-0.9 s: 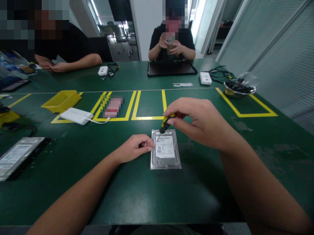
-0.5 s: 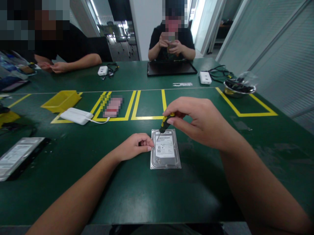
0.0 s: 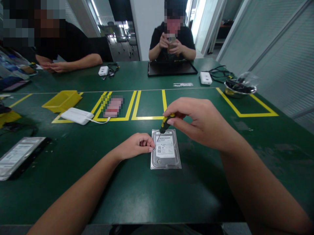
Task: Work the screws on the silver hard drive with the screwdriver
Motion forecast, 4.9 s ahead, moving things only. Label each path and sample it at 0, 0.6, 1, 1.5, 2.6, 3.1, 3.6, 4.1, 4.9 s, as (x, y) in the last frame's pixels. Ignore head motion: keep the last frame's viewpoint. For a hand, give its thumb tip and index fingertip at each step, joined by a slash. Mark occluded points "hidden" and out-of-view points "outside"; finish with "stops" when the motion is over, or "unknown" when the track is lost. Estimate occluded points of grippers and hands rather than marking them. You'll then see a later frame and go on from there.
black and yellow screwdriver: (165, 125) (164, 127) (160, 130) (158, 131) (151, 133) (150, 135) (150, 136) (148, 135) (149, 133)
right hand: (171, 120)/(166, 119) (169, 123)/(163, 122) (166, 126)/(159, 126) (163, 128)/(157, 127) (157, 130)/(147, 130) (154, 134)/(150, 134) (157, 136)/(146, 134) (155, 134)/(145, 131) (158, 131)/(145, 130)

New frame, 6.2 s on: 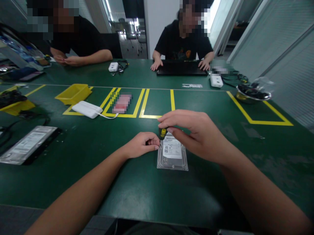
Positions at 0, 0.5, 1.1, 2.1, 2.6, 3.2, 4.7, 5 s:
right hand: (173, 129)/(159, 128) (162, 133)/(160, 126) (163, 133)/(157, 127) (173, 132)/(157, 129) (170, 136)/(159, 135) (173, 132)/(157, 134) (171, 130)/(155, 128) (171, 130)/(155, 128)

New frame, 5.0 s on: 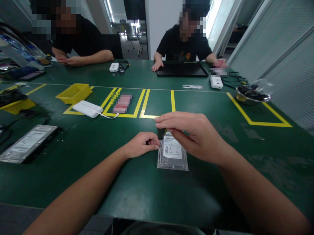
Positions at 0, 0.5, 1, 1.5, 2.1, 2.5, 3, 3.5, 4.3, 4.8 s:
right hand: (172, 130)/(156, 128) (167, 133)/(162, 131) (172, 133)/(160, 132) (175, 131)/(159, 132) (159, 135)/(166, 130) (158, 133)/(171, 131) (160, 132)/(172, 131) (167, 134)/(157, 127) (170, 129)/(162, 127) (175, 129)/(161, 128)

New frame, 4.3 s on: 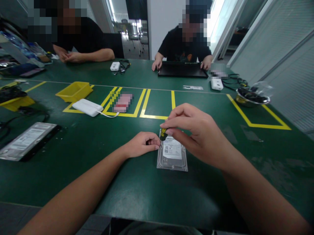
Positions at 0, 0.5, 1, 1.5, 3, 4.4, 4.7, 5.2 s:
black and yellow screwdriver: (164, 133) (165, 133) (165, 133) (166, 132) (164, 135) (166, 131) (167, 131) (188, 123)
right hand: (171, 129)/(163, 127) (176, 129)/(162, 128) (176, 127)/(161, 127) (166, 133)/(170, 130) (174, 132)/(157, 130) (160, 133)/(171, 130) (160, 132)/(172, 130) (190, 120)/(199, 117)

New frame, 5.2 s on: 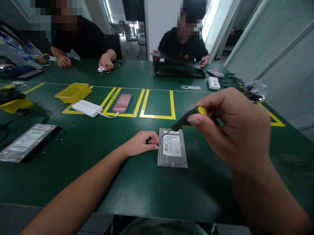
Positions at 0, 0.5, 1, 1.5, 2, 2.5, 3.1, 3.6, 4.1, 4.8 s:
black and yellow screwdriver: (186, 119) (233, 116) (205, 130) (198, 130) stops
left hand: (159, 148)/(157, 145) (159, 152)/(154, 145) (160, 153)/(157, 146) (160, 153)/(157, 146) (160, 153)/(157, 146) (160, 153)/(159, 145) (162, 136)/(160, 134) (178, 148)/(179, 147) (175, 153)/(180, 150) (176, 152)/(179, 150)
right hand: (188, 116)/(196, 113) (234, 129)/(228, 107) (212, 140)/(203, 126) (201, 142)/(194, 134) (202, 137)/(196, 131) (201, 138)/(197, 131) (202, 137)/(198, 132) (200, 138)/(197, 132) (213, 133)/(212, 132) (263, 139)/(263, 137)

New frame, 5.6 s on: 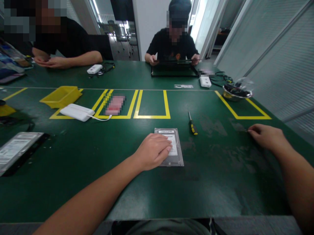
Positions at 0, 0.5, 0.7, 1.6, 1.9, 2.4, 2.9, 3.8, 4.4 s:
small silver screw: (247, 131) (251, 130) (242, 132) (178, 145) (176, 151) (174, 153) (174, 152) hidden hidden
left hand: (170, 149)/(174, 148) (170, 148)/(173, 148) (170, 148)/(173, 147) (171, 150)/(172, 146) (172, 155)/(175, 152) (170, 154)/(174, 154) (169, 154)/(174, 153) (166, 147)/(167, 146) (167, 145)/(167, 144)
right hand: (250, 132)/(249, 132) (251, 130)/(251, 132) (249, 125)/(249, 129) (180, 145)/(179, 149) (178, 150)/(177, 154) (176, 152)/(175, 157) (176, 152)/(172, 155) (185, 154)/(180, 142) (183, 169)/(177, 139)

